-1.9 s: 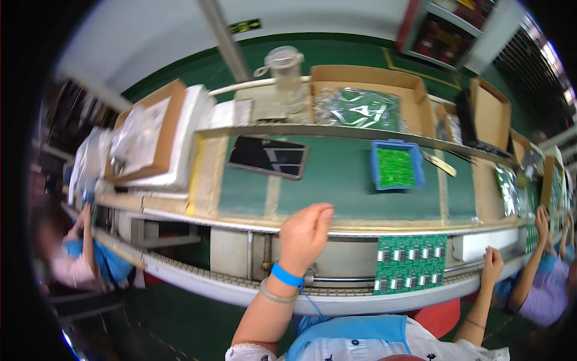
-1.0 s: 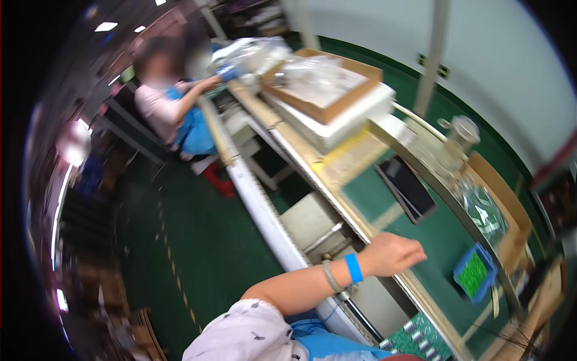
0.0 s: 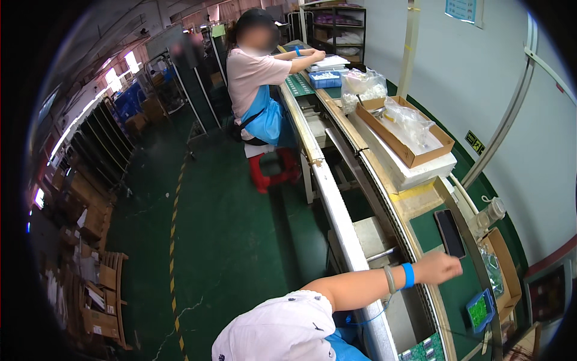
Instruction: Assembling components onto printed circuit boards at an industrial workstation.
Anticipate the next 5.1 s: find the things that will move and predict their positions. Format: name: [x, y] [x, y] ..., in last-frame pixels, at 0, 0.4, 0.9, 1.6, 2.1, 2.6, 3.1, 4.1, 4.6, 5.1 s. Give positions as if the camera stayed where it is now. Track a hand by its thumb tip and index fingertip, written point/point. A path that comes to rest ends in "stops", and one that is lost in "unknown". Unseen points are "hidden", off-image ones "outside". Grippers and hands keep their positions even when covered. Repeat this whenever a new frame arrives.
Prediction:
left hand: [458, 272]/[456, 272] [413, 115]/[389, 92] [359, 69]/[357, 68] [455, 329]/[478, 316] [478, 305]/[481, 301] [494, 300]/[493, 296] [467, 321]/[469, 321] [454, 333]/[455, 330] [441, 336]/[443, 332] [438, 340]/[441, 336]
right hand: [513, 350]/[521, 349] outside outside outside outside [490, 338]/[496, 331] [484, 315]/[485, 314] [463, 351]/[466, 346] [445, 352]/[449, 347] [442, 354]/[451, 345]

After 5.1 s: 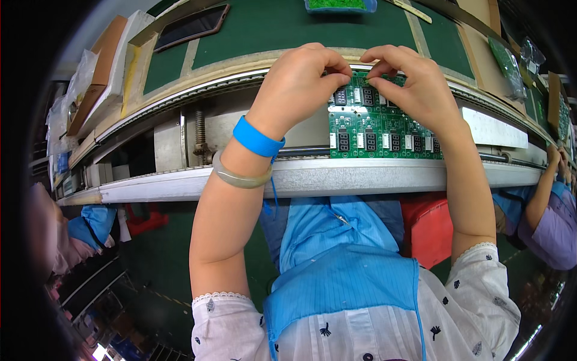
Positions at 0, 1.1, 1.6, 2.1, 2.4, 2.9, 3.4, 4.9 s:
blue plastic bin with a scuffed bottom: hidden [88, 205] [89, 189] [96, 192] [114, 169] [317, 109] [490, 63] [483, 30]
translucent anti-static bag for green LEDs: [507, 69] [507, 69] [507, 69] [507, 69] [507, 69] [507, 69] [507, 69] [541, 73]
left hand: [343, 79]/[341, 71] [350, 84]/[341, 70] [97, 189]/[78, 198] [120, 203]/[114, 203] [137, 206]/[132, 200] [230, 174]/[252, 169] [474, 39]/[455, 31] [541, 53]/[537, 59]
right hand: [377, 79]/[367, 59] [401, 70]/[395, 43] [421, 55]/[413, 50] [418, 44]/[411, 36] outside outside/[308, 12] [495, 62]/[483, 58] [545, 95]/[528, 75]

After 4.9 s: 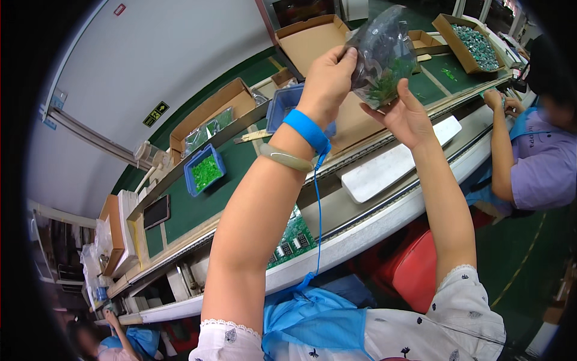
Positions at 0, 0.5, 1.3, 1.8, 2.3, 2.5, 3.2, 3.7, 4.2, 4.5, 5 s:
blue plastic bin with a scuffed bottom: [290, 108] [306, 113] [310, 122] [305, 118] [305, 115] [305, 113] [379, 85] [386, 83] stops
translucent anti-static bag for green LEDs: [382, 60] [348, 75] [310, 86] [301, 76] [313, 70] [350, 61] [444, 80] [434, 74] [282, 60] [265, 62] [279, 76]
left hand: [353, 47]/[364, 54] [280, 99]/[276, 92] [277, 93]/[284, 95] [276, 96]/[278, 96] [289, 114]/[282, 119] [290, 118]/[284, 116] [359, 84]/[340, 73] [349, 89]/[334, 81] [199, 193]/[191, 185] [192, 200]/[187, 192] [191, 194]/[187, 186]
right hand: [404, 77]/[384, 75] [363, 88]/[364, 83] [331, 86]/[341, 65] [318, 77]/[331, 52] [333, 73]/[344, 53] [373, 60]/[371, 69] [430, 98]/[413, 93] [432, 99]/[411, 90] [315, 64]/[327, 45] [280, 54]/[272, 38] [286, 66]/[286, 54]

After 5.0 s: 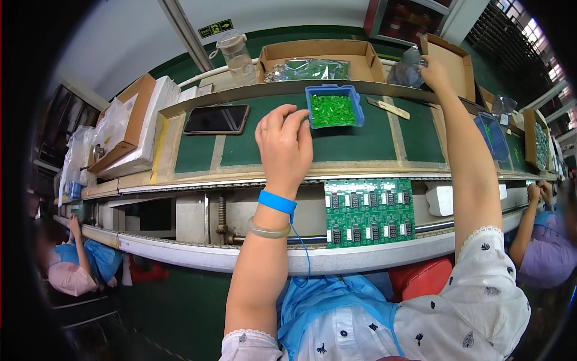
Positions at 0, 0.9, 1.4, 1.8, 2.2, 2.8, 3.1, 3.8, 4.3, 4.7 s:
left hand: [303, 124]/[305, 113] [315, 117]/[313, 109] [319, 105]/[314, 101] [317, 105]/[313, 102] [328, 103]/[324, 100] [357, 167]/[359, 157] [356, 173]/[357, 163] [358, 179]/[354, 171] stops
right hand: [417, 66]/[420, 56] [343, 105]/[339, 96] [344, 97]/[343, 96] [379, 129]/[374, 126] [394, 160]/[387, 151] [392, 175]/[388, 165] [391, 177]/[388, 169] [383, 191]/[385, 185] stops

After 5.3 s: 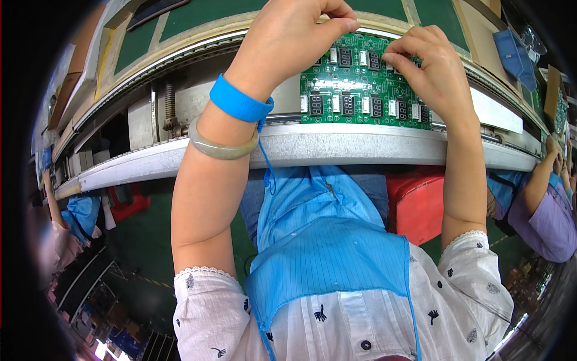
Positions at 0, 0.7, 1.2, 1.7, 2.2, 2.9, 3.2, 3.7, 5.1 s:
left hand: [350, 25]/[337, 22] [349, 25]/[338, 23] [350, 30]/[339, 26] [350, 43]/[348, 37] [351, 48]/[347, 45] [350, 49]/[350, 44] [352, 49]/[349, 44] [351, 54]/[348, 50] outside
right hand: [391, 57]/[396, 52] [389, 58]/[394, 53] [396, 49]/[401, 44] [415, 38]/[420, 38] [421, 37]/[425, 37] [422, 35]/[426, 36] [422, 35]/[425, 36] [419, 35]/[423, 35] outside

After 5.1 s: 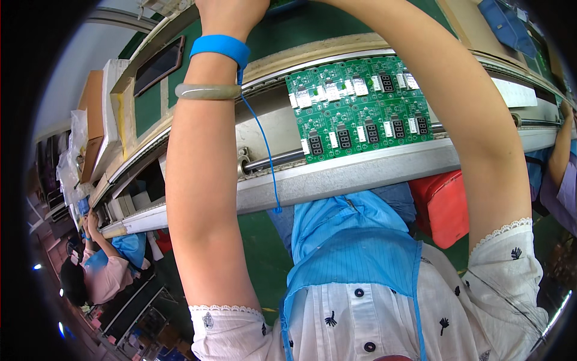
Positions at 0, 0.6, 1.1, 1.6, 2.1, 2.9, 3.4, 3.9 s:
left hand: outside outside [302, 1]/outside [386, 33]/[387, 27] [395, 50]/[394, 42] [396, 68]/[399, 57] [395, 70]/[401, 57] [394, 72]/[403, 60]
right hand: outside outside outside [428, 43]/[418, 37] [431, 53]/[421, 44] [423, 76]/[422, 68] [423, 78]/[422, 68] [428, 67]/[428, 59]

